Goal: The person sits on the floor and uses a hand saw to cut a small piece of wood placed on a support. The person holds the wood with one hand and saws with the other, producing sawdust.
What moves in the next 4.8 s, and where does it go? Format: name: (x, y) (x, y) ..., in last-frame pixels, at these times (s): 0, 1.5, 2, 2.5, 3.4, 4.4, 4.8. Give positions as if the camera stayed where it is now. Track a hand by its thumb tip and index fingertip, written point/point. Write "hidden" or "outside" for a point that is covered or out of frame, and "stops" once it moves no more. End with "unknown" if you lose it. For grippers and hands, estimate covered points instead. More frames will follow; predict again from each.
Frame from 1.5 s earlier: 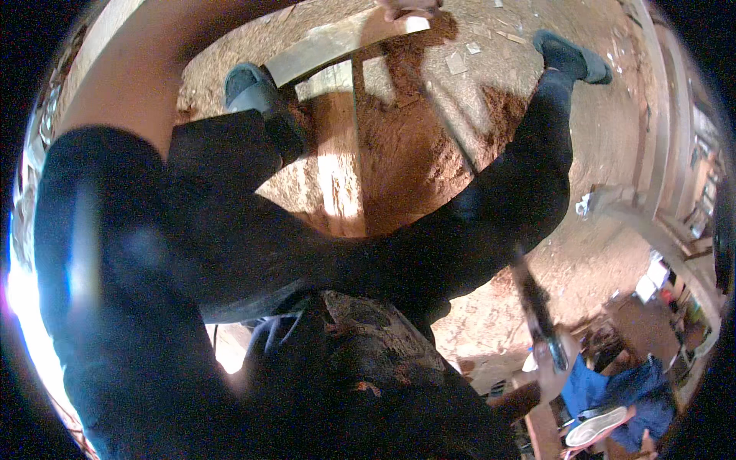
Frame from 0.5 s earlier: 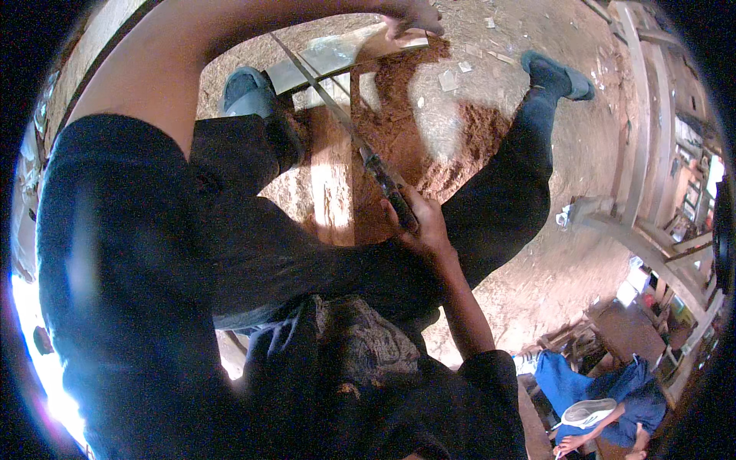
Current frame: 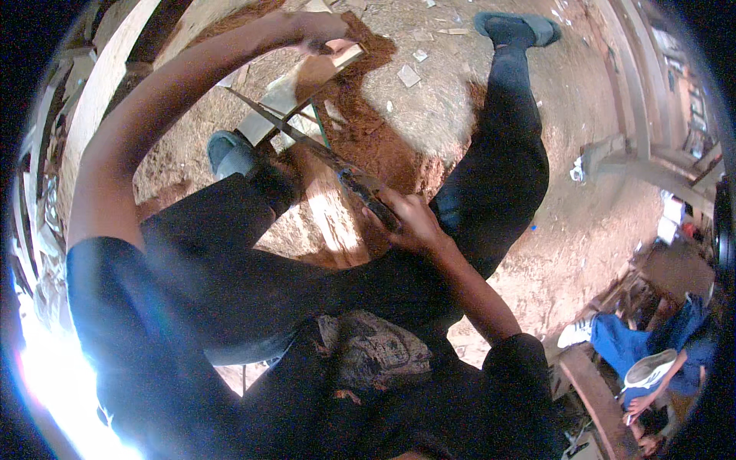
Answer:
hand saw with blue-trimmed handle: (322, 153) (327, 147) (329, 148) (335, 138) (348, 128) (331, 124) (333, 123)
slightly curved wooden plank: (299, 86) (295, 90) (287, 96) (288, 95) (299, 96) stops
left hand: (324, 50)/(346, 39) (344, 59)/(359, 43) (354, 59)/(374, 44) (353, 53)/(362, 40) (375, 41)/(373, 35) (356, 58)/(352, 43) (355, 55)/(353, 39)
right hand: (375, 213)/(380, 204) (374, 208)/(380, 194) (378, 203)/(385, 195) (378, 194)/(390, 194) (377, 182)/(393, 188) (362, 188)/(376, 189) (362, 187)/(376, 188)

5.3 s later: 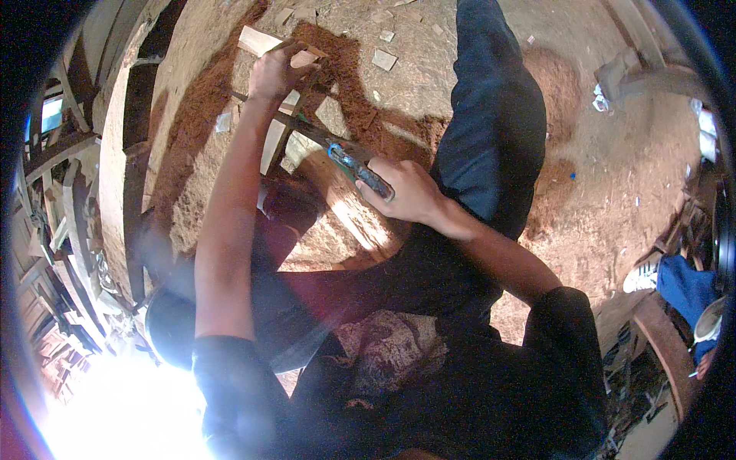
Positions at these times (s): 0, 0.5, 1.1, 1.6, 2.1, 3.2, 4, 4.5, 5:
hand saw with blue-trimmed handle: (315, 135) (315, 132) (316, 135) (315, 135) (314, 136) (314, 138) (316, 139) (322, 136) (324, 102)
left hand: (316, 64)/(305, 46) (318, 69)/(307, 45) (321, 65)/(307, 43) (323, 63)/(307, 46) (318, 63)/(307, 47) (311, 63)/(299, 41) (309, 57)/(309, 38) (312, 51)/(314, 46) (316, 49)/(312, 45)
right hand: (362, 185)/(379, 184) (361, 186)/(378, 182) (359, 189)/(374, 181) (358, 188)/(375, 182) (358, 189)/(375, 182) (360, 189)/(371, 181) (360, 188)/(372, 180) (371, 180)/(374, 172) (360, 148)/(373, 143)

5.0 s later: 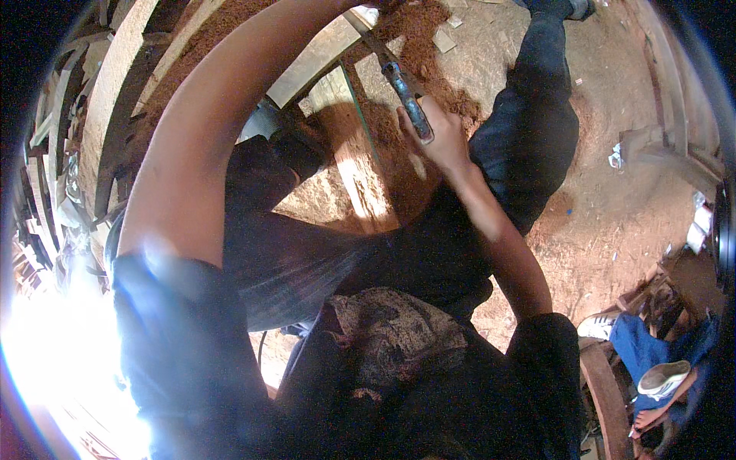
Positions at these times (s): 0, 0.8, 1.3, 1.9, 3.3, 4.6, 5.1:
hand saw with blue-trimmed handle: (382, 55) (388, 55) (391, 60) (393, 54) (381, 67) (452, 40) (394, 75)
slightly curved wooden plank: (319, 55) (319, 55) (319, 55) (319, 55) (319, 55) (310, 57) (315, 72)
left hand: (382, 5)/outside (383, 5)/(384, 2) (380, 8)/(382, 6) (401, 7)/(401, 1) (391, 12)/(392, 2) (365, 49)/(337, 14) (375, 59)/(351, 26)
right hand: (401, 113)/(414, 113) (409, 113)/(419, 114) (413, 116)/(422, 115) (411, 113)/(424, 113) (410, 130)/(420, 131) (480, 130)/(479, 140) (425, 153)/(435, 160)

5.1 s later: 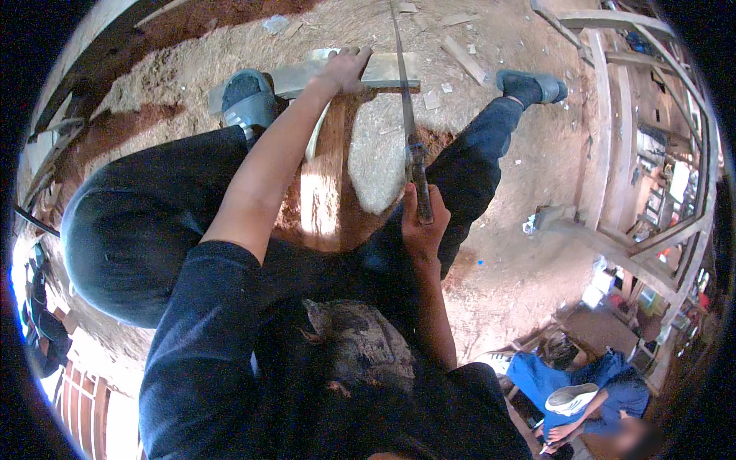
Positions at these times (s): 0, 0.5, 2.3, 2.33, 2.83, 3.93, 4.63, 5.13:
hand saw with blue-trimmed handle: (408, 115) (405, 122) (394, 102) (397, 106) (396, 107) (397, 99) (401, 95) (394, 69)
right hand: (408, 186)/(412, 194) (401, 183)/(405, 193) (390, 157)/(391, 165) (391, 166)/(392, 174) (384, 156)/(385, 159) (382, 148)/(382, 152) (391, 151)/(391, 155) (378, 131)/(380, 133)

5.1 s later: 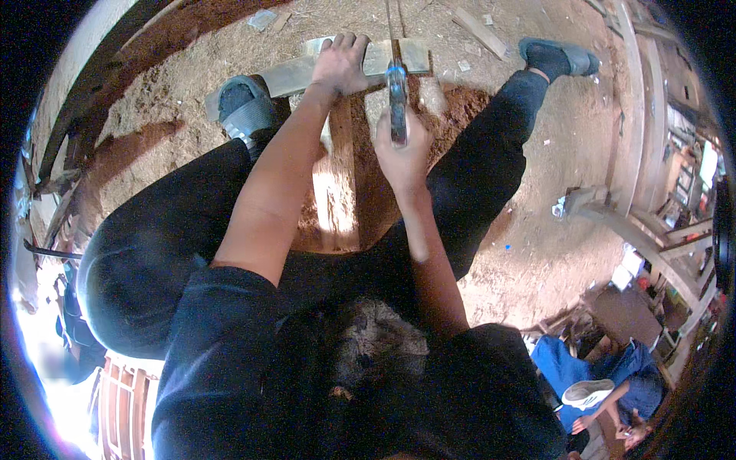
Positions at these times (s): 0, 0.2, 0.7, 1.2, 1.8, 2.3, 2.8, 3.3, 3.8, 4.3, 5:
hand saw with blue-trimmed handle: (394, 55) (402, 105) (404, 85) (395, 58) (398, 98) (401, 60) (394, 73) (389, 90) (391, 55) stops
left hand: (382, 84)/(360, 44) (384, 81)/(361, 40) (375, 74)/(361, 32) (371, 79)/(360, 39) (381, 81)/(360, 41) (383, 81)/(361, 42) (382, 85)/(364, 43) (378, 84)/(359, 45) (363, 78)/(354, 42) (353, 76)/(351, 40) (355, 80)/(354, 43)
right hand: (383, 127)/(386, 129) (392, 175)/(398, 167) (399, 157)/(402, 166) (383, 126)/(386, 134) (390, 174)/(392, 174) (390, 125)/(391, 126) (384, 157)/(389, 155) (386, 162)/(390, 157) (385, 129)/(387, 120) (379, 128)/(382, 129) (381, 130)/(385, 133)

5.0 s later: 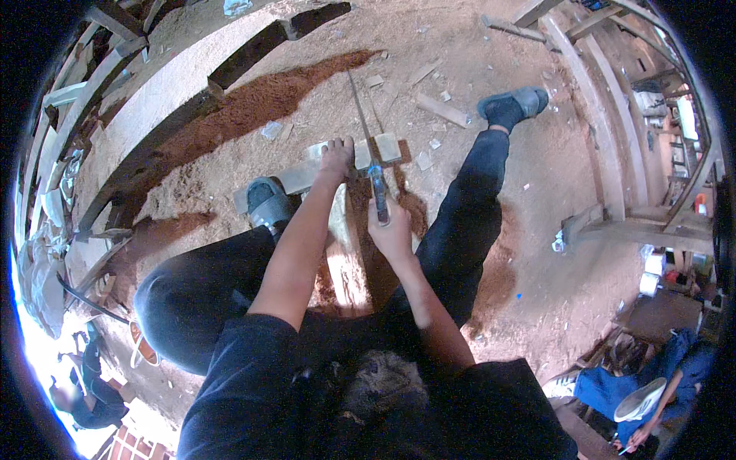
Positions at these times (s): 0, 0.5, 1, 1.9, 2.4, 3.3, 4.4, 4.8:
hand saw with blue-trimmed handle: (371, 152) (379, 178) (380, 168) (374, 149) (380, 176) (384, 171) (383, 181) (384, 189)
slightly curved wooden plank: (315, 170) (315, 170) (315, 170) (315, 170) (315, 170) (315, 170) (315, 170) (341, 164)
right hand: (376, 211)/(380, 214) (379, 230)/(383, 228) (379, 220)/(382, 225) (371, 206)/(376, 210) (380, 231)/(383, 235) (388, 232)/(389, 230) (383, 241)/(387, 246) (378, 237)/(381, 244)

